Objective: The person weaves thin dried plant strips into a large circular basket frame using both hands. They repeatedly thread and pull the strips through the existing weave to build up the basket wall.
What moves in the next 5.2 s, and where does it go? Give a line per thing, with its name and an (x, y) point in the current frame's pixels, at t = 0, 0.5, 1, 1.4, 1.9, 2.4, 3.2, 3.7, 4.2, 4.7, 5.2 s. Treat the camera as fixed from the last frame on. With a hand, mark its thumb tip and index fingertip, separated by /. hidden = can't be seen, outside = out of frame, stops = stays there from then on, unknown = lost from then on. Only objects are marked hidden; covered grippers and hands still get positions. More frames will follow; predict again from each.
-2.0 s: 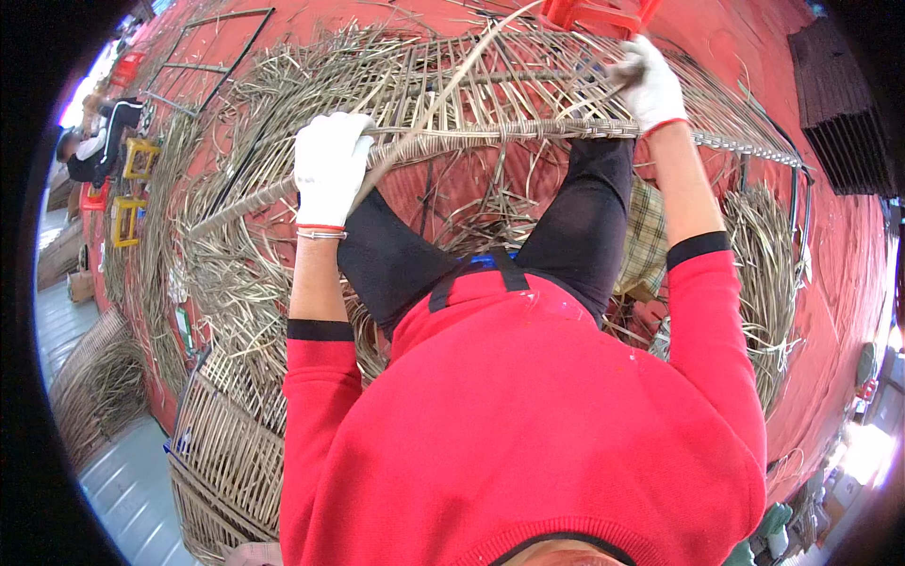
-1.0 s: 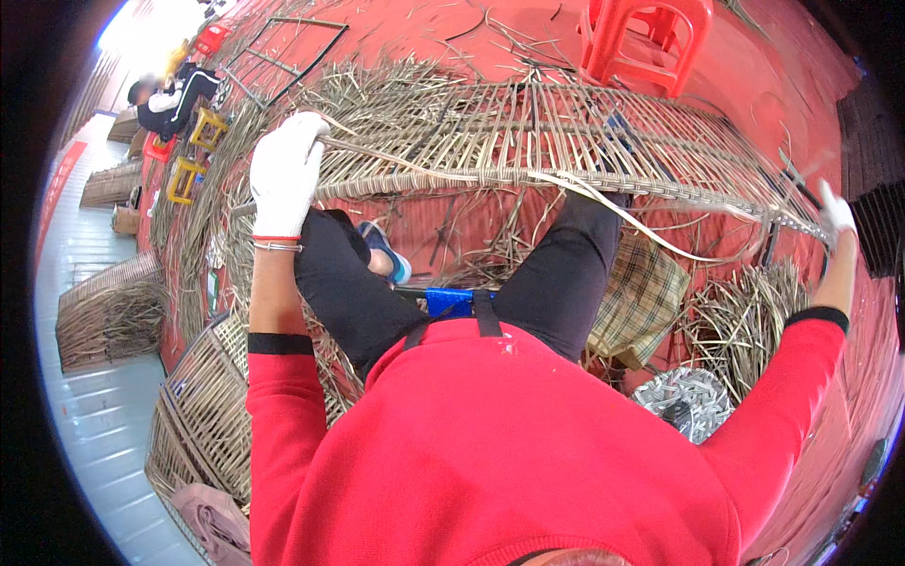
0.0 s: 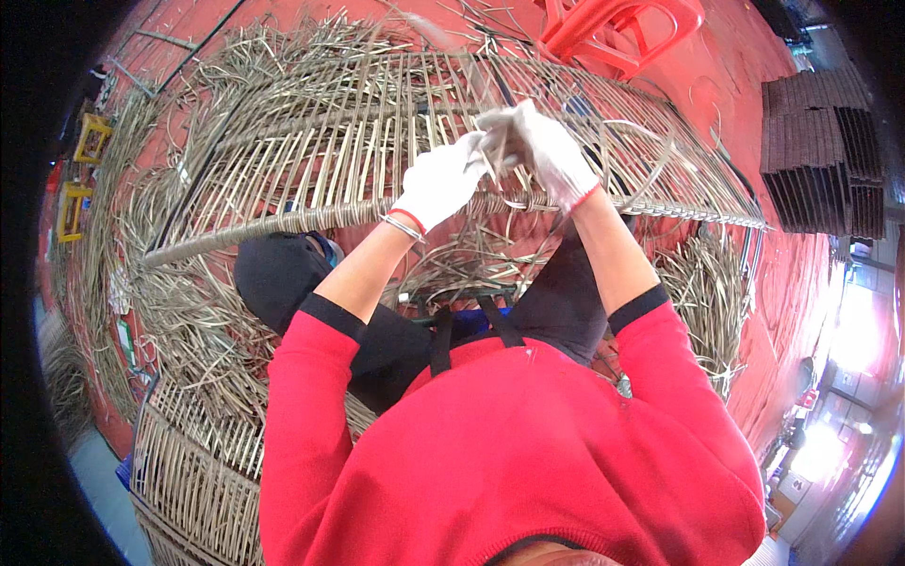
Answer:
large woven basket frame: (452, 141) (433, 145) (434, 138) (434, 141) (429, 141) (422, 136) (390, 136) (385, 136) (387, 133) (387, 143) (377, 152)
thin dried plant strip: (484, 141) (443, 234) (432, 110) (481, 165) (466, 137) (449, 149) (406, 155) (407, 156) (407, 156) (403, 168) (401, 152)
left hand: (475, 167)/(474, 142) (469, 160)/(473, 137) (475, 160)/(477, 144) (470, 154)/(477, 136) (458, 150)/(459, 140) (416, 156)/(422, 143) (395, 148)/(399, 133) (391, 173)/(412, 126) (399, 156)/(409, 131) (390, 158)/(387, 142) (383, 152)/(379, 137)
right hand: (515, 112)/(486, 129) (494, 214)/(496, 200) (500, 159)/(509, 158) (484, 176)/(486, 172) (466, 153)/(467, 147) (459, 165)/(466, 166) (412, 172)/(417, 169) (416, 182)/(412, 178) (418, 179)/(412, 171) (439, 212)/(417, 191) (438, 224)/(423, 202)

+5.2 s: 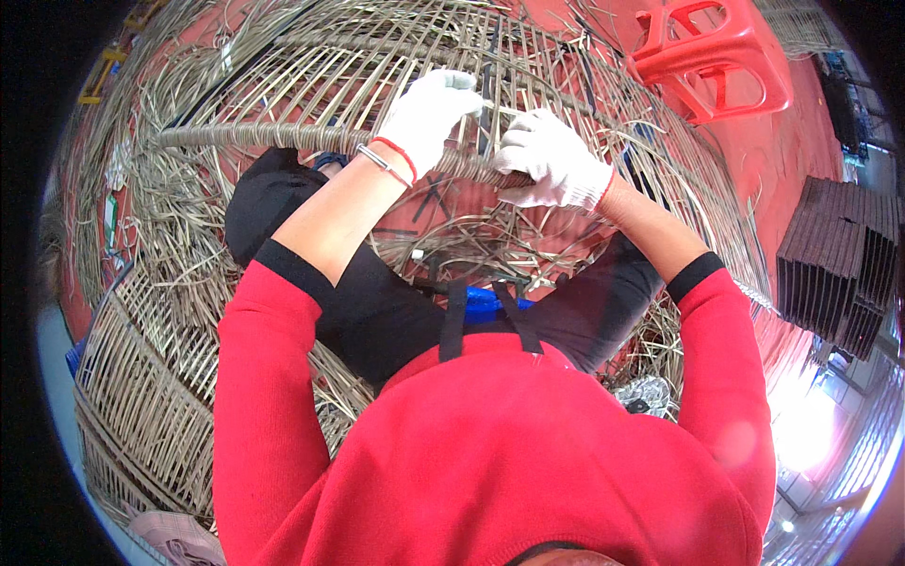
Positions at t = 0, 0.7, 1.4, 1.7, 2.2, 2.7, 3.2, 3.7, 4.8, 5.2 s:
large woven basket frame: (481, 99) (480, 94) (485, 97) (490, 98) (496, 98) (497, 96) (485, 95) (491, 90) (482, 93) (477, 80)
thin dried plant strip: (495, 109) (436, 72) (472, 69) (471, 71) (470, 102) (475, 94) (454, 99) (442, 104) (451, 116) (420, 95)
left hand: (478, 101)/(473, 85) (389, 2)/outside (459, 115)/(464, 96) (469, 110)/(465, 92) (458, 108)/(465, 88) (461, 103)/(470, 92) (434, 100)/(439, 77) (427, 99)/(442, 83) (442, 120)/(437, 107) (416, 66)/(404, 53)
right hand: (505, 196)/(499, 168) (477, 141)/(471, 121) (479, 100)/(485, 113) (467, 120)/(474, 116) (473, 113)/(479, 119) (483, 95)/(473, 107) (469, 96)/(469, 108) (442, 114)/(438, 123) (451, 124)/(445, 129) (428, 96)/(429, 104)

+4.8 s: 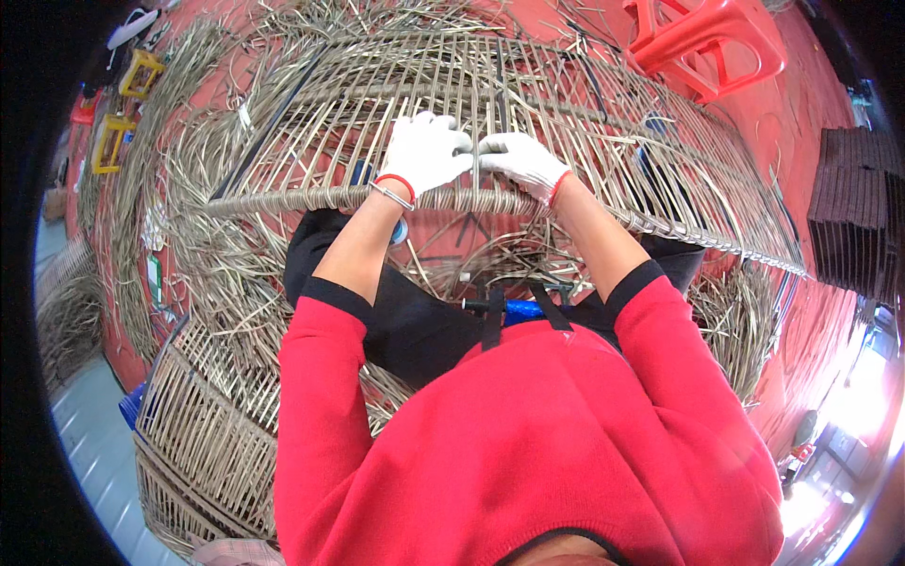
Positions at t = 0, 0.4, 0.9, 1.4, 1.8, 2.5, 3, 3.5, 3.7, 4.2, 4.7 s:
large woven basket frame: (498, 127) (491, 119) (493, 119) (490, 123) (495, 127) (483, 119) (484, 120) (508, 126) (535, 128) (541, 118) (541, 120)
thin dried plant strip: (475, 153) (443, 141) (447, 128) (450, 138) (441, 155) (402, 138) (412, 149) (394, 134) (381, 132) (341, 170) (232, 265)
left hand: (468, 158)/(460, 146) (434, 115)/(421, 105) (449, 148)/(443, 146) (442, 148)/(444, 146) (428, 145)/(428, 134) (393, 127)/(383, 124) (399, 151)/(404, 148) (370, 135)/(356, 132) (319, 143)/(333, 136) (249, 173)/(262, 184) (165, 326)/(157, 330)
right hand: (476, 161)/(472, 166) (451, 141)/(453, 146) (462, 155)/(467, 155) (449, 163)/(456, 166) (446, 171)/(441, 162) (416, 153)/(425, 151) (407, 160)/(409, 168) (433, 145)/(437, 140) (485, 169)/(490, 147) (530, 193)/(541, 164) (520, 190)/(530, 166)

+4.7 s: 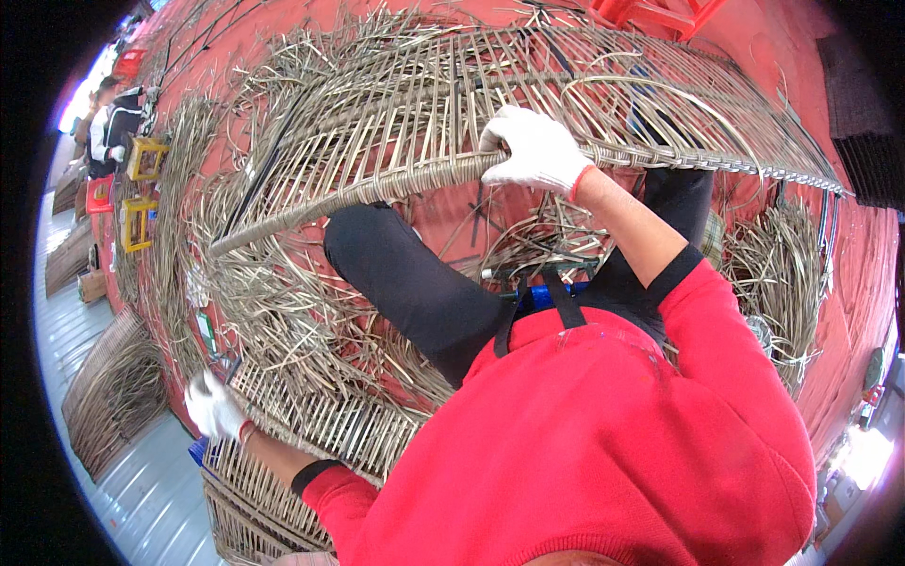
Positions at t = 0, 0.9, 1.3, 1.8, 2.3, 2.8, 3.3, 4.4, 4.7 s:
large woven basket frame: (488, 102) (543, 89) (534, 98) (519, 104) (534, 112) (556, 100) (552, 98) (419, 114) (414, 116)
thin dried plant strip: (262, 304) (478, 155) (491, 181) (496, 189) (486, 192) (476, 187) (477, 185) (295, 205) (292, 208)
left hand: (209, 365)/(204, 369) (479, 172)/(471, 159) (511, 188)/(487, 174) (497, 202)/(487, 217) (479, 206)/(469, 221) (471, 201)/(457, 211) (471, 198)/(458, 211) (297, 199)/(285, 196) (287, 212)/(285, 206)
right hand: (488, 176)/(494, 149) (505, 175)/(494, 142) (539, 173)/(535, 134) (543, 176)/(541, 138) (556, 182)/(552, 170) (593, 183)/(591, 173) (608, 173)/(609, 166) (425, 191)/(422, 159) (437, 190)/(428, 160)

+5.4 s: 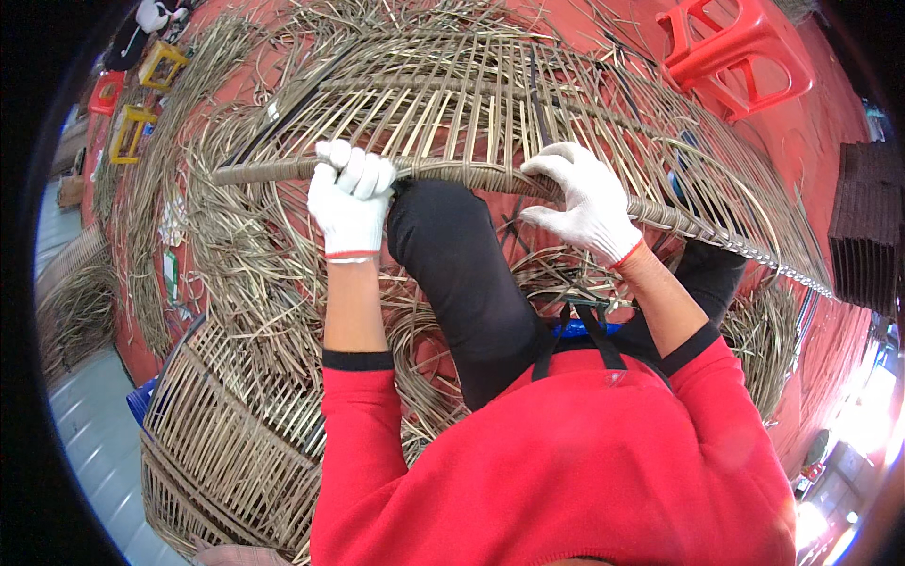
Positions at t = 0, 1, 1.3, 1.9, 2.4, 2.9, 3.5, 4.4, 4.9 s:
large woven basket frame: (523, 120) (524, 127) (511, 126) (536, 127) (550, 126) (550, 119) (548, 118) (554, 119) (626, 147)
thin dried plant strip: (396, 177) (343, 190) (392, 184) (481, 179) (510, 173) (482, 166) (485, 171) hidden hidden
left hand: (325, 140)/(331, 169) (309, 184)/(290, 143) (466, 197)/(485, 165) (451, 178)/(462, 165) (480, 184)/(489, 168) (479, 187)/(459, 130) (477, 188)/(464, 139) (497, 193)/(498, 151) (515, 196)/(520, 159)
right hand: (531, 212)/(530, 171) (516, 187)/(515, 176) (514, 187)/(512, 172) (505, 187)/(505, 181) (538, 203)/(539, 183) (493, 194)/(478, 154) (494, 195)/(491, 154) (583, 171)/(578, 146) (697, 242)/(705, 230)

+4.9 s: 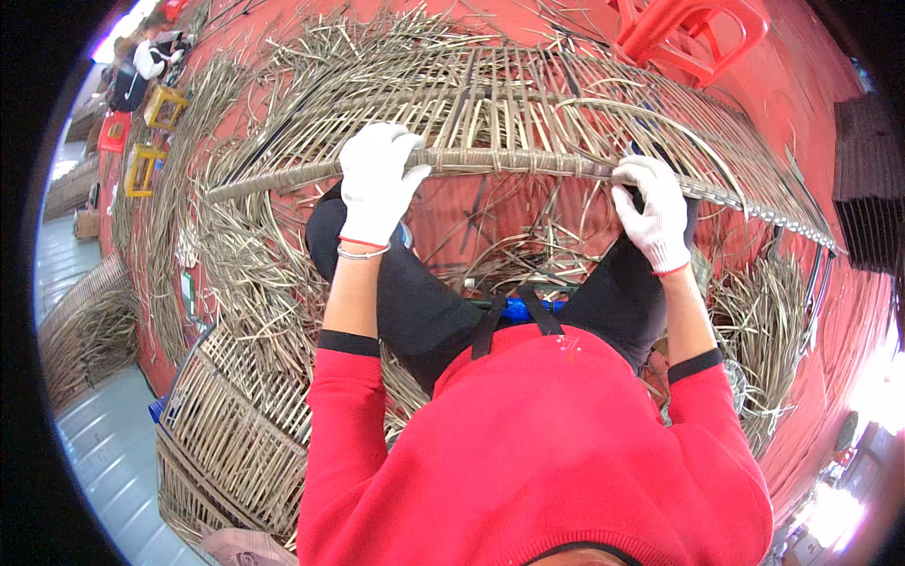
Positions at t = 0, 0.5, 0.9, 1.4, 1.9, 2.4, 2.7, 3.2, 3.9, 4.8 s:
large woven basket frame: (509, 110) (548, 115) (552, 113) (501, 111) (510, 113) (524, 114) (536, 114) (535, 111) (541, 105) (544, 104)
thin dried plant strip: hidden hidden hidden (439, 164) (465, 163) (490, 162) (481, 166) (478, 161) (473, 160) (505, 164)
left hand: (425, 177)/(419, 144) (462, 175)/(461, 163) (459, 176)/(455, 156) (443, 180)/(443, 168) (469, 173)/(472, 160) (477, 154)/(492, 145) (481, 148)/(486, 147) (475, 127)/(485, 130) (477, 134)/(491, 139) (500, 145)/(517, 143)
right hand: (617, 188)/(618, 172) (556, 206)/(555, 195) (518, 195)/(520, 179) (471, 141)/(456, 140) (519, 191)/(509, 184) (499, 169)/(485, 161) (482, 172)/(472, 160) (480, 169)/(480, 163) (476, 162)/(475, 157) (506, 172)/(499, 165)

